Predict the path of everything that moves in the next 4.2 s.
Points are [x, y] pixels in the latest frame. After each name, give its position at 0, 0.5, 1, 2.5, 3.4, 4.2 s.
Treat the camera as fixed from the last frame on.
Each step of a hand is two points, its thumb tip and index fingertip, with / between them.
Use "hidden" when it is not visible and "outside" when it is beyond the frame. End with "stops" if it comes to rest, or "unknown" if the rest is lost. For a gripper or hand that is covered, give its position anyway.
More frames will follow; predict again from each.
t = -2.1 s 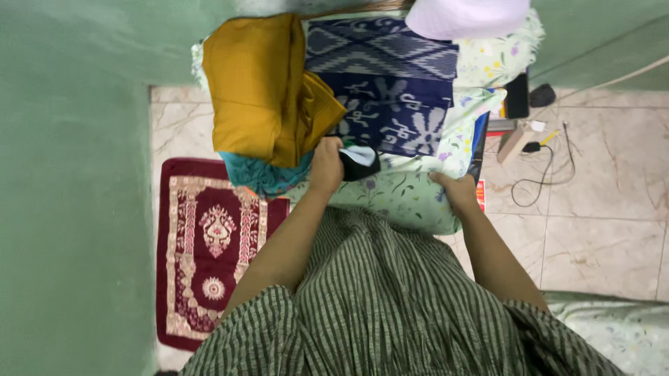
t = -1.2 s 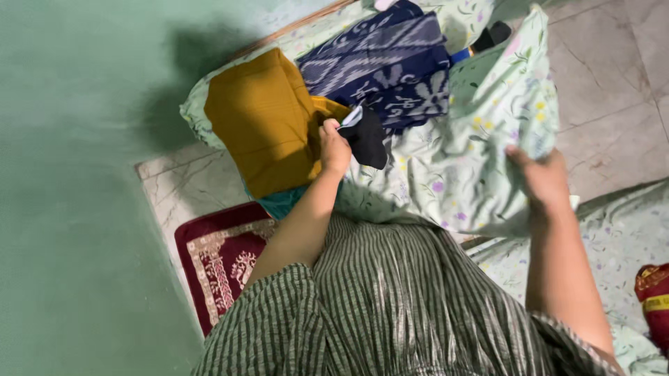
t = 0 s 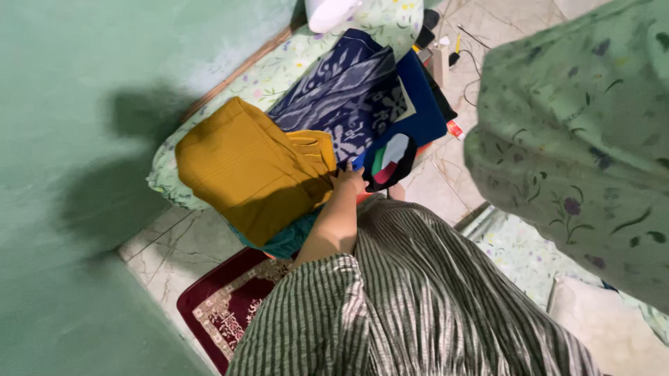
pillow in pale green floral pillowcase: hidden [485, 129] [353, 101] [425, 81] [450, 177] [534, 235]
small black cloth with white, green and red panels: [390, 161] [395, 180] [411, 237] stops
left hand: [371, 182]/[364, 167] [339, 125]/[355, 118] [309, 80]/[309, 64] [319, 53]/[291, 6] [300, 147]/[303, 114] [367, 195]/[365, 154]

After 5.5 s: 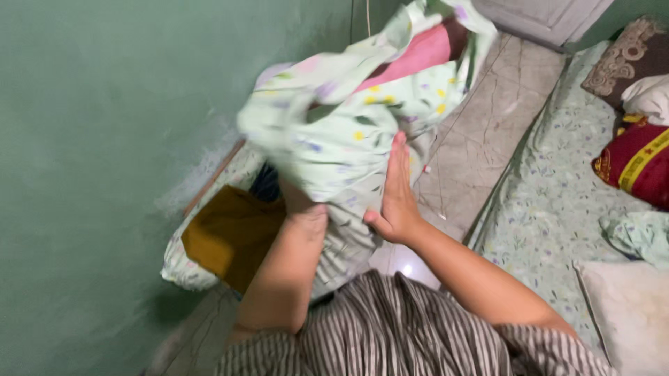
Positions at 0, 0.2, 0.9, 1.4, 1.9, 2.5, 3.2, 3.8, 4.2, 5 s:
pillow in pale green floral pillowcase: [361, 146] [343, 150] [376, 161] [356, 180] [396, 215] [313, 289] [282, 196] [300, 201] [295, 203] [295, 203]
thin brown stick broom: [212, 178] [212, 178] [212, 178] [212, 178] [212, 178] [212, 178] [212, 178] [225, 170] [230, 166] [228, 190]
left hand: [307, 156]/[308, 134] [283, 161]/[288, 139] [316, 183]/[318, 156] [224, 184]/[225, 168] [339, 232]/[299, 194] [322, 283]/[290, 266] [195, 231]/[187, 230] [203, 211]/[192, 222] [201, 209]/[201, 220] [251, 288]/[243, 281]
right hand: [370, 211]/[401, 141] [458, 166]/[493, 115] [427, 156]/[430, 138] [448, 150]/[450, 139] [379, 227]/[384, 211] [400, 224]/[391, 214] [288, 224]/[274, 201] [291, 239]/[282, 216] [290, 237]/[279, 214] [258, 247]/[255, 251]

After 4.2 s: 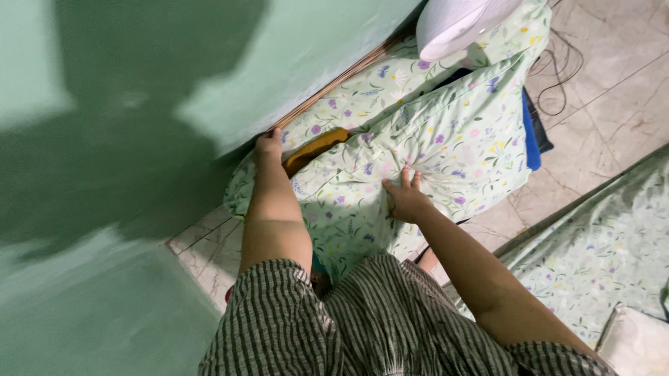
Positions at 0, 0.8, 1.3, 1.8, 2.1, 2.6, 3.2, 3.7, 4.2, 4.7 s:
pillow in pale green floral pillowcase: [413, 172] [413, 172] [413, 172] [413, 172] [413, 172] [399, 180] [403, 187] [392, 184] [398, 189] [400, 190]
thin brown stick broom: [334, 84] [369, 172] [393, 206] [537, 197] [490, 167] [452, 190] [414, 195] [374, 220] [436, 213] [445, 200]
left hand: [279, 128]/[272, 137] [378, 324]/[376, 321] [356, 350]/[350, 346] [366, 339]/[361, 335] [352, 304]/[348, 300] [298, 246]/[283, 232] [308, 211]/[279, 185] [263, 192]/[260, 191] [274, 196]/[265, 184] [312, 204]/[294, 175]
right hand: [391, 217]/[383, 179] [378, 253]/[366, 246] [428, 260]/[421, 256] [486, 234]/[478, 232] [474, 236]/[471, 234] [432, 259]/[429, 256] [412, 265]/[408, 266] [395, 282]/[391, 282] [407, 269]/[400, 266] [429, 262]/[425, 255]

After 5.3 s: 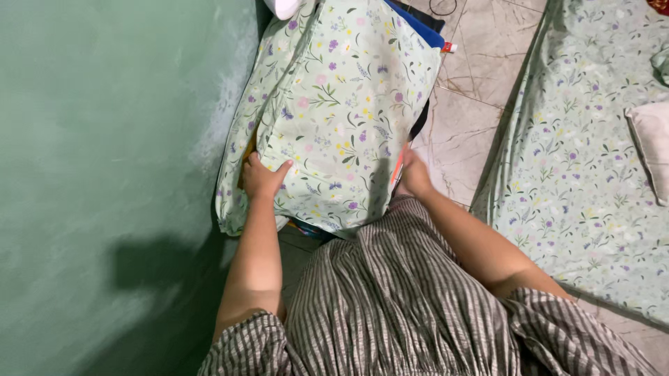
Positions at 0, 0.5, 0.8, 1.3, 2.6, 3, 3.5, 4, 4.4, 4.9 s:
pillow in pale green floral pillowcase: [345, 120] [383, 114] [418, 137] [389, 137] [353, 135] [355, 136] [344, 134] stops
thin brown stick broom: [412, 81] [449, 53] [454, 46] [471, 43] [451, 93] [372, 100] [330, 166] [375, 138] [357, 157] [413, 120]
left hand: [290, 165]/[253, 154] [368, 194]/[359, 175] [408, 240]/[406, 229] [371, 265]/[365, 256] [287, 163]/[257, 143] [280, 167]/[263, 166] [267, 208]/[252, 206] [267, 206]/[253, 206] [304, 197]/[278, 175] [309, 197]/[278, 174]
right hand: [405, 157]/[404, 159] [428, 95]/[427, 113] [426, 103]/[431, 104] [441, 66]/[427, 51] [409, 176]/[407, 186] [397, 183]/[398, 184] [411, 172]/[414, 176] [414, 176]/[416, 180] [402, 179]/[405, 184] [420, 166]/[421, 173]

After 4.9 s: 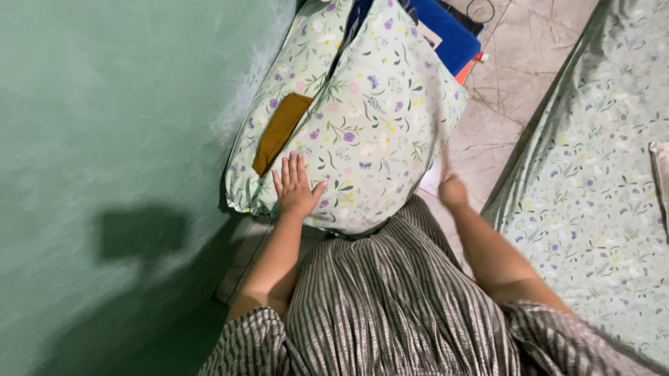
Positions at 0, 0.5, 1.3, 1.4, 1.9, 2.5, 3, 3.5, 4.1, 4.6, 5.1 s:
pillow in pale green floral pillowcase: [371, 125] [371, 125] [371, 125] [371, 125] [371, 125] [371, 125] [368, 128] [365, 131] [367, 131] [376, 122] [401, 128]
thin brown stick broom: [441, 120] [463, 108] [453, 121] [459, 116] [433, 116] [340, 190] [335, 194] [378, 154] [445, 123] [405, 142] [499, 112]
left hand: [325, 182]/[298, 155] [325, 183]/[298, 154] [325, 181]/[298, 153] [325, 182]/[298, 153] [326, 182]/[299, 153] [312, 182]/[280, 164] [271, 200]/[264, 206] [275, 205]/[268, 207] [311, 188]/[291, 164] [348, 139]/[315, 120] [379, 139]/[367, 140]
right hand: [440, 167]/[439, 175] [450, 160]/[447, 171] [444, 166]/[441, 177] [448, 158]/[444, 167] [436, 168]/[433, 177] [395, 201]/[398, 204] [397, 208]/[401, 205] [423, 187]/[419, 182] [446, 180]/[444, 184] [439, 186]/[436, 190] [486, 172]/[475, 182]

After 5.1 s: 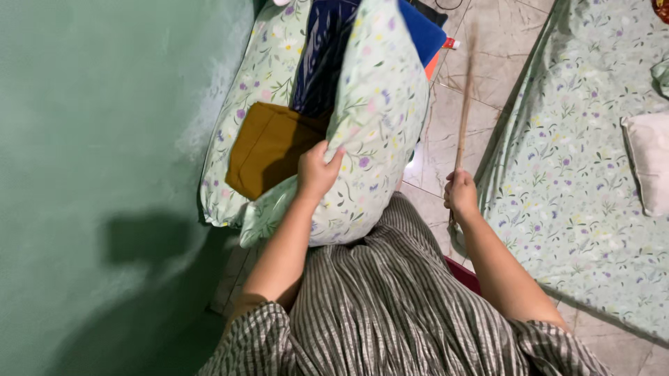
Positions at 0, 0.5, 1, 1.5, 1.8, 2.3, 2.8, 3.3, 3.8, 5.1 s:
pillow in pale green floral pillowcase: [366, 136] [230, 131] [308, 111] [305, 128] [303, 123] [297, 128] [299, 129] [297, 129] [297, 131] [302, 133]
thin brown stick broom: [465, 110] [436, 100] [422, 117] [339, 160] [296, 183] [321, 147] [355, 121] [393, 93] [361, 100] [284, 160]
left hand: [343, 150]/[332, 151] [259, 161]/[256, 158] [308, 198]/[294, 159] [248, 199]/[223, 207] [234, 203]/[231, 207] [216, 221]/[223, 213] [216, 219]/[223, 212] [219, 213]/[228, 204] [224, 217]/[231, 208] [281, 256]/[285, 249]
right hand: [458, 170]/[448, 180] [436, 168]/[425, 177] [428, 162]/[419, 167] [386, 175]/[388, 179] [372, 192]/[372, 186] [365, 172]/[371, 170] [393, 162]/[399, 163] [410, 168]/[412, 170] [388, 164]/[392, 166] [353, 212]/[356, 205]

